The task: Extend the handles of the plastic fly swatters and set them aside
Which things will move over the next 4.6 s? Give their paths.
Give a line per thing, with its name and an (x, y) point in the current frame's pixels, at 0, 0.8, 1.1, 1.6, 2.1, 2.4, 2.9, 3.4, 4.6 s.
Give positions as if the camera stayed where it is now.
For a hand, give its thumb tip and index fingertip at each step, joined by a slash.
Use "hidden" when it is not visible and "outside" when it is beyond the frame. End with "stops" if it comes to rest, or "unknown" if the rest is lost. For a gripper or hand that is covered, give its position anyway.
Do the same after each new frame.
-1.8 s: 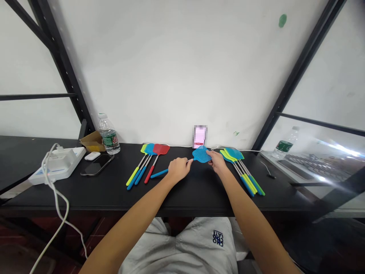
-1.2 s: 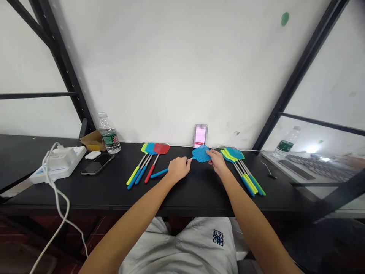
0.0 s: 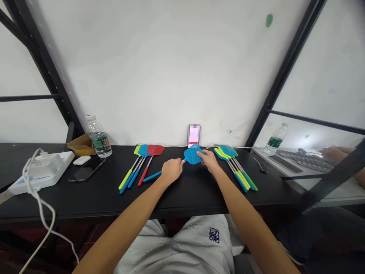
blue fly swatter: (183, 161) (183, 157) (183, 158) (188, 158) (190, 157) (191, 157) (191, 157) (192, 157) (198, 156)
left hand: (184, 161)/(179, 166) (183, 158)/(181, 159) (184, 160)/(183, 159) (185, 161)/(185, 162) (187, 160)/(187, 164) (187, 161)/(187, 164) (187, 160)/(187, 164) (186, 162)/(186, 165) (184, 164)/(183, 167)
right hand: (196, 152)/(198, 155) (187, 154)/(187, 160) (187, 155)/(188, 161) (192, 151)/(192, 155) (192, 150)/(193, 155) (195, 148)/(197, 153) (197, 148)/(199, 153) (199, 148)/(202, 152) (215, 145)/(212, 150)

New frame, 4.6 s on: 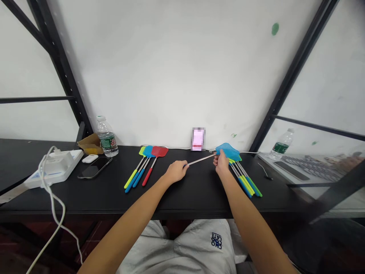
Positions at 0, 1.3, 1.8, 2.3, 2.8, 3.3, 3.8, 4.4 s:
blue fly swatter: (202, 159) (199, 159) (198, 159) (198, 159) (196, 159) (193, 154) (180, 150) (166, 157)
left hand: (188, 166)/(187, 169) (188, 166)/(188, 169) (190, 165)/(188, 168) (190, 165)/(187, 168) (190, 164)/(188, 168) (187, 161)/(187, 167) (182, 155)/(180, 166) (165, 163)/(163, 163)
right hand: (220, 149)/(216, 153) (207, 150)/(207, 157) (205, 150)/(206, 157) (203, 150)/(205, 158) (201, 152)/(202, 158) unknown

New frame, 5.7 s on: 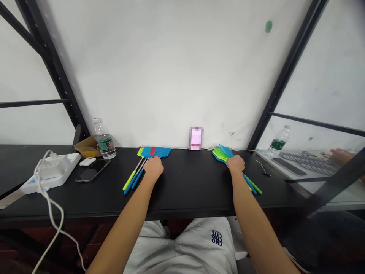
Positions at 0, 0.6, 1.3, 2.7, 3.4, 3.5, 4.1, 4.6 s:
blue fly swatter: (158, 158) (158, 157) (156, 165) stops
blue fly swatter head: (226, 151) (215, 135) (177, 179) (226, 156) (224, 147) (223, 146) stops
metal fly swatter shaft: (236, 164) (226, 151) (194, 168) (199, 161) (197, 161) (197, 162) (194, 161) (193, 160)
blue fly swatter grip: (249, 185) (244, 176) (205, 161) (184, 165) (185, 166) (184, 167) (184, 167) (181, 166)
left hand: (160, 166)/(157, 161) (163, 163)/(158, 160) (181, 169)/(179, 168) (183, 169)/(182, 165) (187, 167)/(181, 172) (188, 166)/(180, 174) (188, 165)/(184, 170) (186, 164)/(183, 169)
right hand: (231, 160)/(234, 159) (223, 148)/(222, 146) (185, 164)/(188, 170) (206, 151)/(201, 156) (196, 152)/(198, 161) (196, 153)/(198, 162) (195, 153)/(198, 165) (200, 150)/(201, 161)

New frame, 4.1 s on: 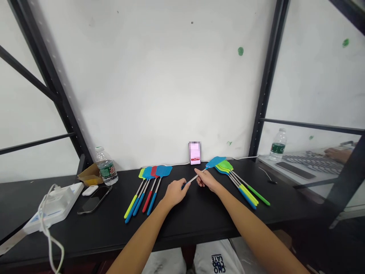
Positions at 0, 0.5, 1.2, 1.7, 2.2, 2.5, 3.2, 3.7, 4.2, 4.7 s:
blue fly swatter head: (215, 161) (214, 162) (217, 166) (226, 161) (222, 160) (219, 160) (209, 164) (201, 167) (195, 171) (195, 170)
metal fly swatter shaft: (196, 177) (194, 177) (197, 176) (202, 172) (198, 175) (196, 177) (190, 185) (185, 196) (181, 207) (181, 205)
left hand: (190, 183)/(186, 188) (187, 182)/(185, 188) (189, 182)/(184, 190) (181, 182)/(179, 184) (181, 183)/(180, 183) (181, 182)/(180, 183) (185, 182)/(182, 184) (193, 184)/(190, 185) (192, 184)/(190, 191) (192, 182)/(190, 189)
right hand: (195, 168)/(200, 181) (199, 165)/(203, 176) (205, 163)/(209, 171) (213, 162)/(215, 168) unknown

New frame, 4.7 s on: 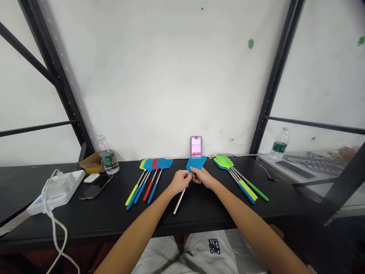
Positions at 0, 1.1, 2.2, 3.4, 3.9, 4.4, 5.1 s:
blue fly swatter head: (196, 163) (198, 159) (199, 166) (197, 168) (197, 168) (196, 171) (196, 171)
left hand: (193, 174)/(190, 182) (192, 169)/(189, 177) (195, 181)/(190, 187) (194, 183)/(190, 187) (194, 183)/(191, 187) (195, 182)/(191, 186) (194, 176)/(190, 177)
right hand: (190, 167)/(193, 176) (193, 162)/(193, 170) (199, 170)/(203, 175) (199, 173)/(203, 173) (200, 173)/(204, 172) (202, 166)/(206, 169) (189, 171)/(194, 179)

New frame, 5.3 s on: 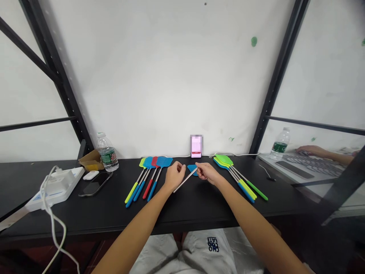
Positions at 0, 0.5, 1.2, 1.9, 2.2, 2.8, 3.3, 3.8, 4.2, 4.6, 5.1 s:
blue fly swatter head: (193, 169) (193, 169) (193, 169) (193, 169) (193, 169) (193, 169) (194, 168) (205, 160) (211, 153) stops
metal fly swatter shaft: (186, 179) (197, 163) (196, 165) (195, 164) (196, 166) (195, 166) (189, 162) (187, 163) (192, 163) (191, 163) (194, 165)
blue fly swatter grip: (176, 178) (179, 175) (178, 170) (178, 170) (180, 173) (180, 173) (179, 170) (178, 171) (180, 172) stops
left hand: (184, 166)/(182, 169) (181, 175)/(177, 176) (181, 169)/(180, 171) (180, 170)/(181, 171) (184, 172)/(185, 173) (184, 172)/(185, 173) (181, 170)/(181, 171) (181, 169)/(181, 172) (184, 170)/(183, 175) stops
right hand: (195, 163)/(200, 171) (210, 155)/(213, 162) (209, 156)/(211, 163) (208, 156)/(211, 164) (208, 156)/(211, 164) (204, 157)/(205, 166) (193, 171)/(203, 168) (204, 162)/(206, 163) (206, 156)/(207, 158) stops

